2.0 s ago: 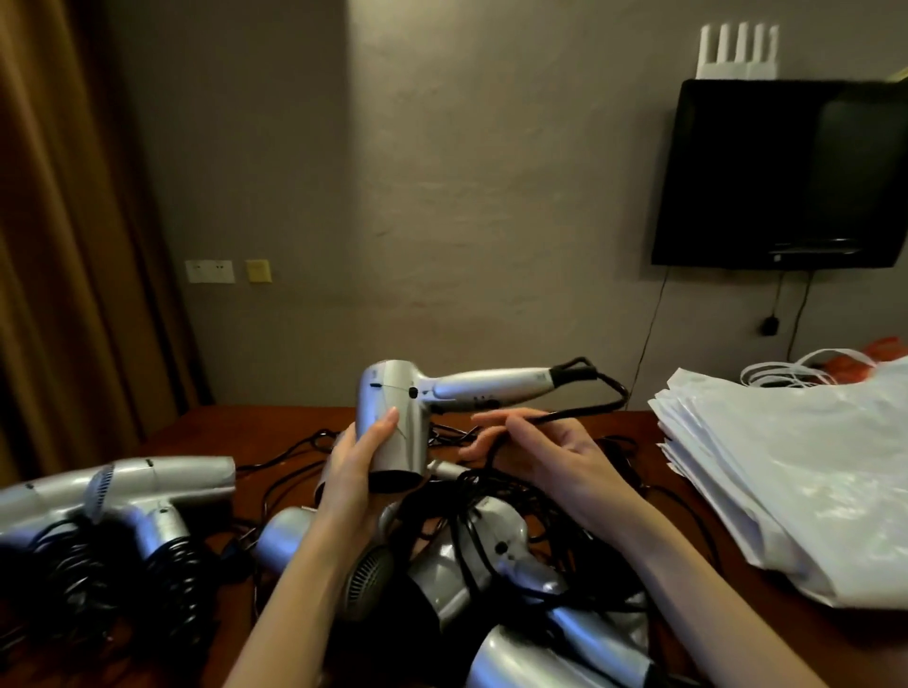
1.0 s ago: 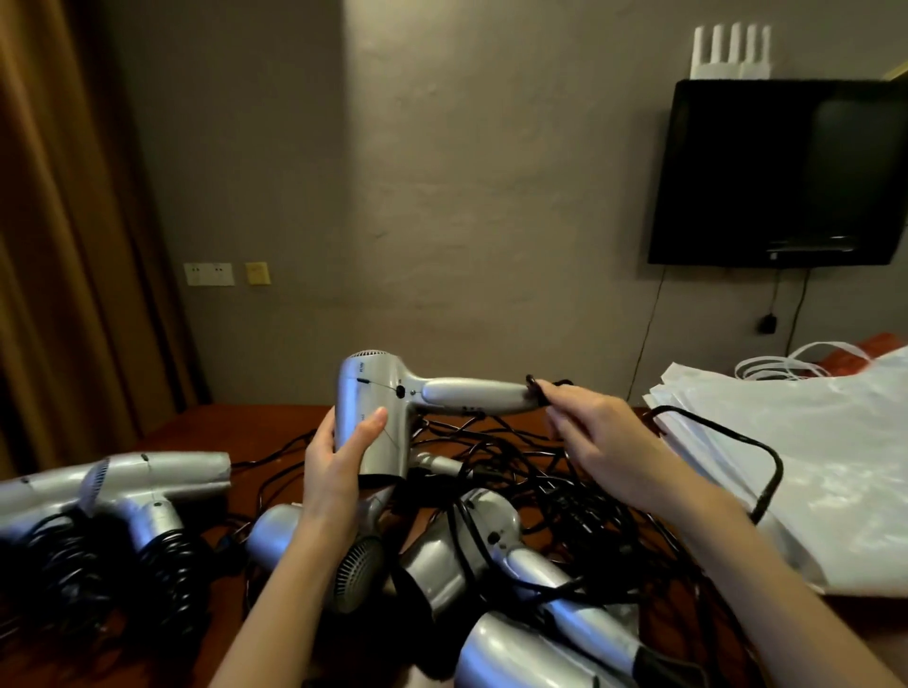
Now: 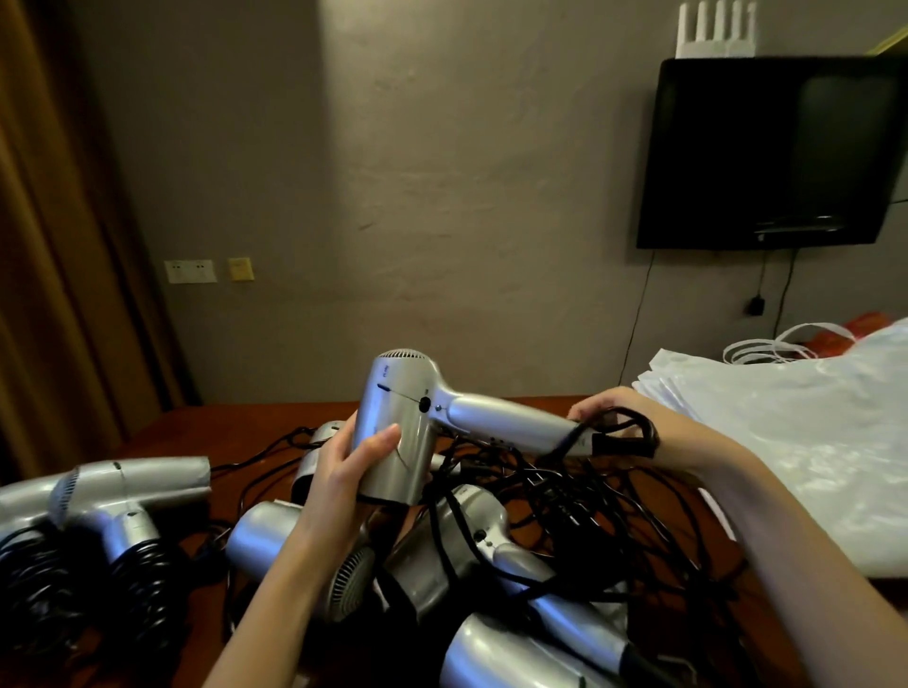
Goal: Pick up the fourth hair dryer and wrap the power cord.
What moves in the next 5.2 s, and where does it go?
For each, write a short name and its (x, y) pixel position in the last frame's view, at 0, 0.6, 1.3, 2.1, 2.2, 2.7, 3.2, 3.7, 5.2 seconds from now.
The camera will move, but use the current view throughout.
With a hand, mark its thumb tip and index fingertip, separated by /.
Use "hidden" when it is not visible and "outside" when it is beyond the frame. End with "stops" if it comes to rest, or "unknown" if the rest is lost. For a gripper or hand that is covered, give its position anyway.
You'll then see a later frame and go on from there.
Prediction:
silver hair dryer with black cord: (428, 410) (408, 402) (396, 395) (418, 419) (417, 417) (361, 391) (390, 399) (420, 420) (368, 392)
left hand: (399, 437)/(407, 418) (388, 423)/(386, 402) (374, 422)/(385, 406) (400, 446)/(380, 388) (396, 447)/(378, 386) (345, 413)/(337, 395) (365, 426)/(375, 408) (392, 442)/(396, 403) (347, 419)/(352, 402)
right hand: (561, 443)/(570, 448) (556, 401)/(533, 409) (497, 452)/(555, 478) (535, 411)/(534, 424) (542, 403)/(542, 428) (485, 423)/(491, 423) (495, 459)/(541, 499) (544, 457)/(550, 462) (481, 456)/(477, 507)

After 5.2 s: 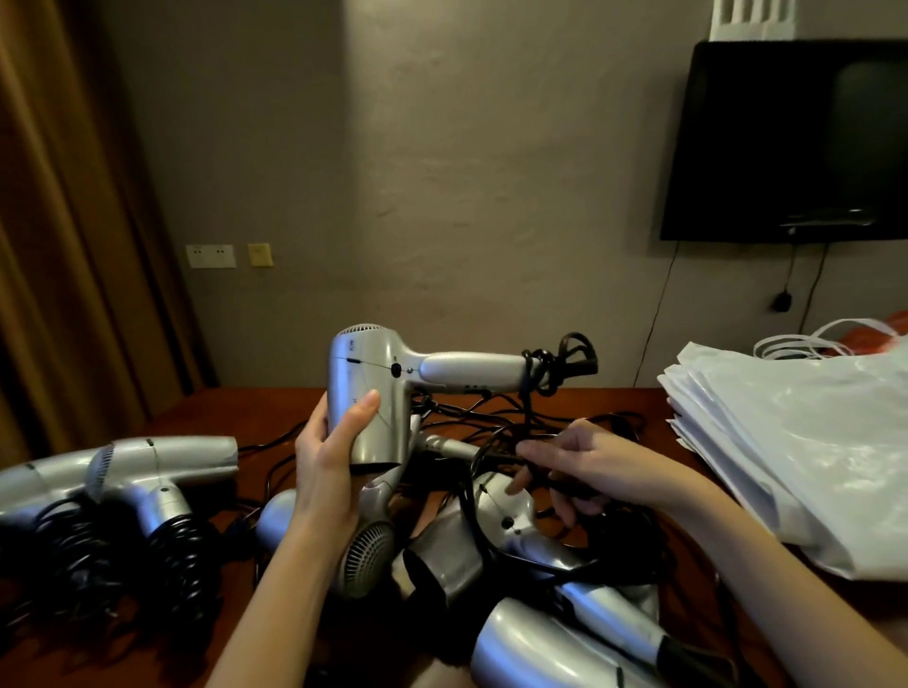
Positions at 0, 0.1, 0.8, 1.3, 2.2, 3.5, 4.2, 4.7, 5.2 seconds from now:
silver hair dryer with black cord: (399, 376) (416, 382) (459, 409) (431, 390) (399, 376) (463, 419) (429, 388) (406, 379) (416, 381)
left hand: (379, 403)/(381, 387) (396, 407)/(396, 391) (434, 434)/(432, 394) (417, 415)/(393, 375) (380, 399)/(362, 374) (434, 439)/(416, 389) (412, 415)/(370, 365) (389, 401)/(356, 373) (396, 404)/(378, 374)
right hand: (514, 444)/(507, 495) (508, 458)/(518, 516) (584, 435)/(590, 442) (597, 389)/(579, 405) (568, 385)/(532, 349) (586, 406)/(596, 427) (570, 384)/(545, 395) (541, 409)/(513, 383) (526, 418)/(504, 441)

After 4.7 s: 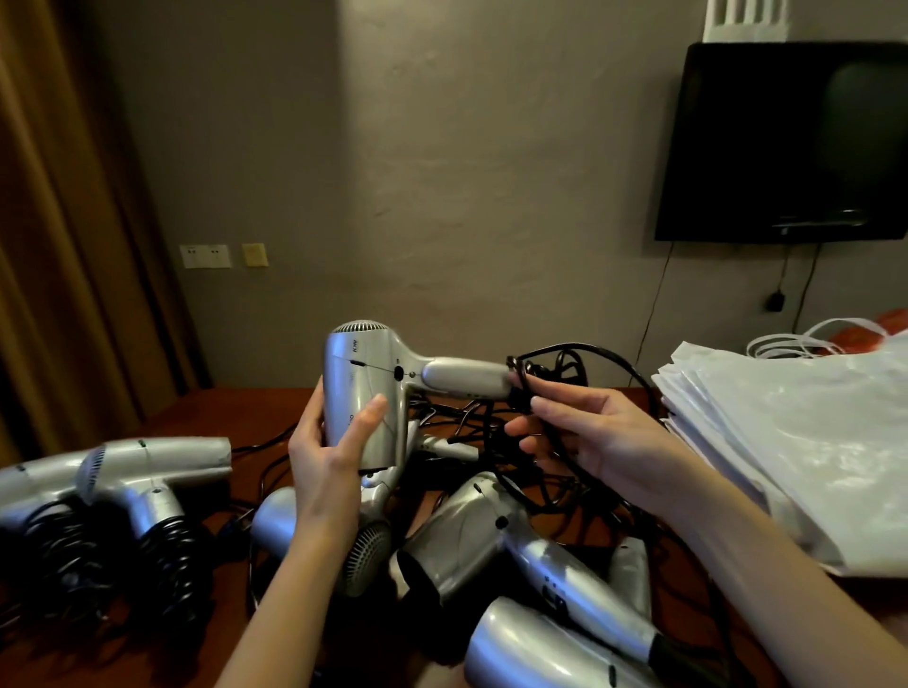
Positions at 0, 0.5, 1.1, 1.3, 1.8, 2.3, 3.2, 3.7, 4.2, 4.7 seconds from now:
silver hair dryer with black cord: (400, 379) (410, 380) (414, 377) (413, 381) (454, 416) (432, 400) (394, 379) (422, 387) (457, 415) (450, 421)
left hand: (383, 401)/(350, 373) (390, 404)/(373, 374) (385, 406)/(415, 402) (392, 411)/(413, 409) (439, 443)/(398, 371) (424, 436)/(369, 357) (373, 396)/(336, 381) (398, 404)/(407, 405) (430, 431)/(430, 421) (424, 434)/(426, 413)
right hand: (535, 408)/(507, 382) (520, 417)/(498, 440) (521, 419)/(494, 459) (516, 432)/(553, 475) (567, 420)/(569, 433) (575, 409)/(564, 430) (524, 418)/(500, 380) (520, 443)/(554, 497) (571, 491)/(533, 442) (555, 446)/(589, 449)

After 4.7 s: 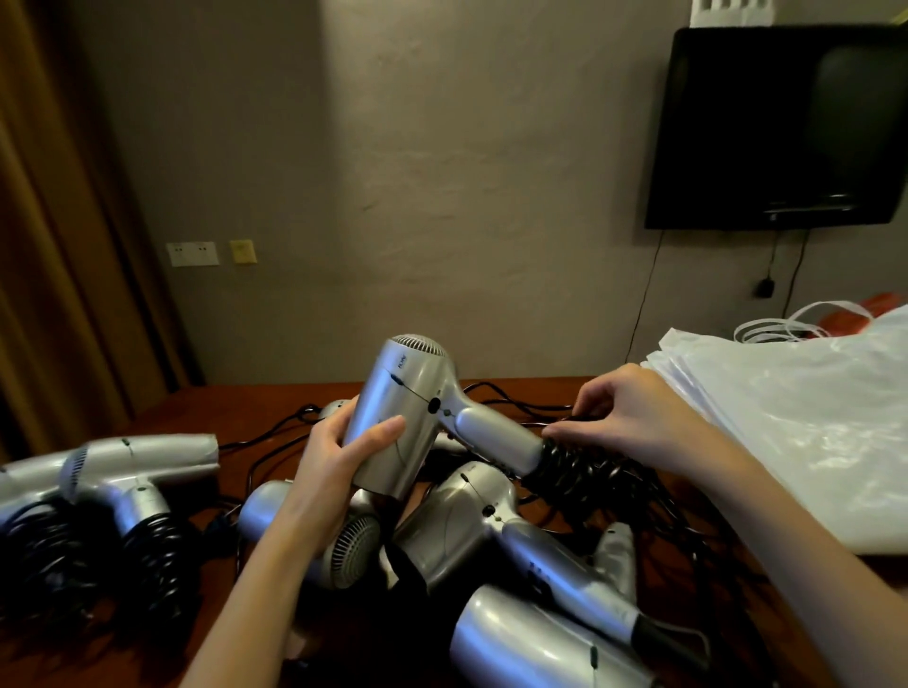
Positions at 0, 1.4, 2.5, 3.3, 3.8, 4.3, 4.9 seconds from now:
silver hair dryer with black cord: (434, 411) (384, 374) (431, 407) (426, 404) (406, 383) (385, 374) (405, 381)
left hand: (406, 424)/(409, 404) (365, 398)/(372, 388) (398, 423)/(404, 398) (402, 424)/(396, 383) (387, 402)/(371, 378) (362, 393)/(365, 384) (374, 403)/(398, 400)
right hand: (540, 433)/(574, 436) (500, 432)/(489, 465) (562, 447)/(566, 455) (536, 407)/(540, 423) (522, 412)/(522, 413) (494, 443)/(481, 445) (515, 452)/(523, 483)

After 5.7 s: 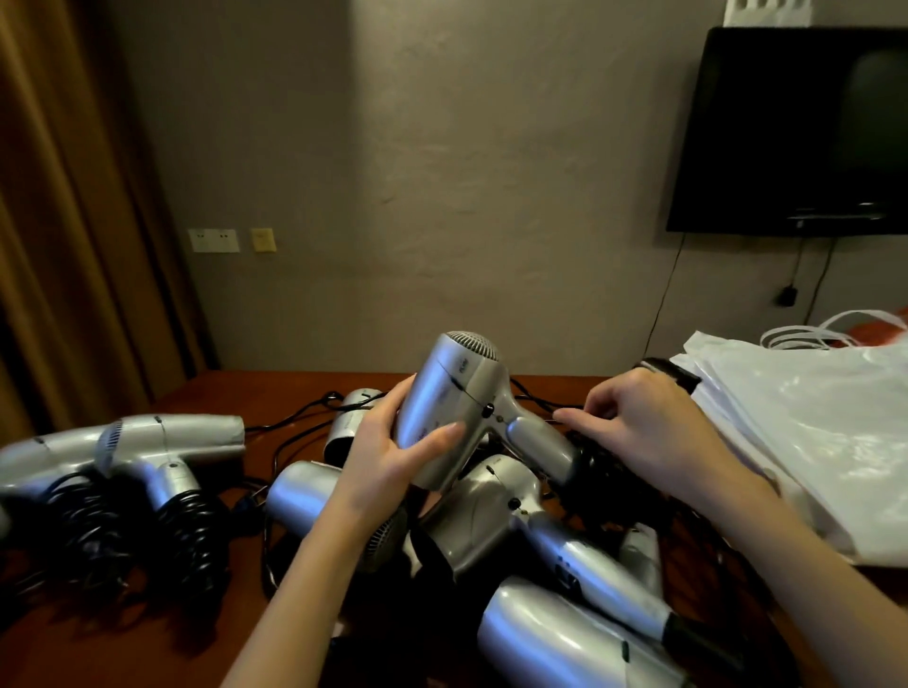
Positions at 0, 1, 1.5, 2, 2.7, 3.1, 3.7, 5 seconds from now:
silver hair dryer with black cord: (484, 414) (424, 365) (422, 362) (448, 382) (446, 388) (449, 393) (418, 372) (463, 405)
left hand: (468, 435)/(449, 382) (404, 383)/(387, 368) (398, 383)/(410, 377) (417, 399)/(444, 409) (418, 402)/(425, 381) (432, 412)/(412, 366) (397, 387)/(389, 374) (436, 416)/(436, 385)
right hand: (550, 410)/(587, 439) (532, 401)/(542, 466) (530, 416)/(588, 489) (564, 469)/(580, 494) (563, 388)/(576, 397) (544, 417)/(520, 405) (492, 439)/(483, 466) (538, 394)/(550, 406)

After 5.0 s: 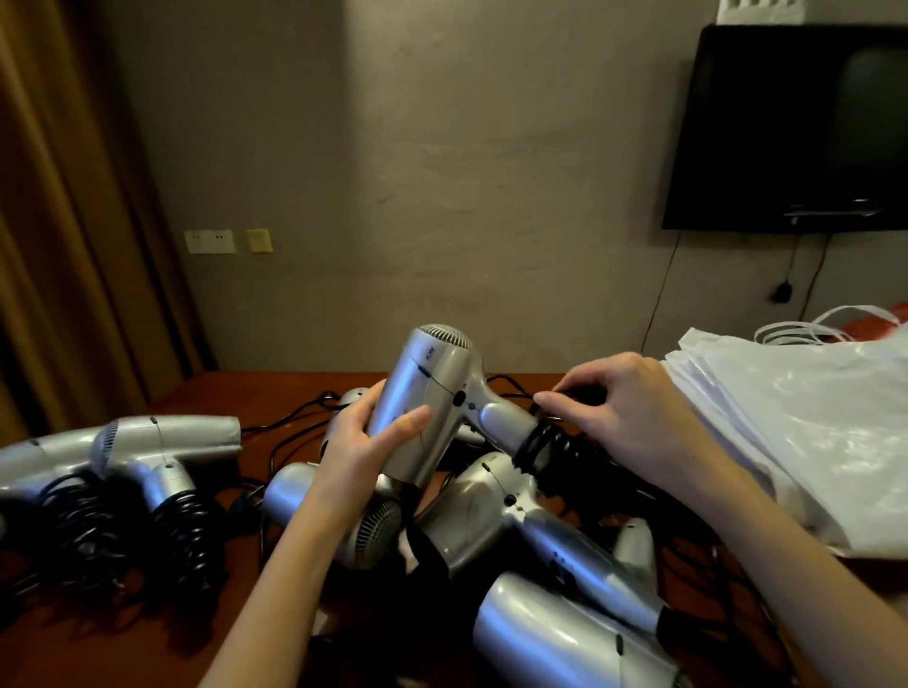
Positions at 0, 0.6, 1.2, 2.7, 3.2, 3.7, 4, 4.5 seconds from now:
silver hair dryer with black cord: (458, 403) (434, 381) (456, 401) (420, 364) (428, 371) (479, 416) (486, 422) (445, 382)
left hand: (430, 414)/(431, 383) (407, 398)/(413, 390) (436, 414)/(411, 369) (397, 379)/(409, 378) (397, 387)/(421, 386) (446, 430)/(437, 386) (454, 435)/(433, 380) (434, 403)/(393, 365)
right hand: (533, 391)/(545, 403) (552, 368)/(541, 373) (517, 393)/(519, 431) (490, 433)/(497, 467) (552, 435)/(586, 439) (549, 423)/(555, 391) (553, 417)/(572, 421) (509, 388)/(500, 392)

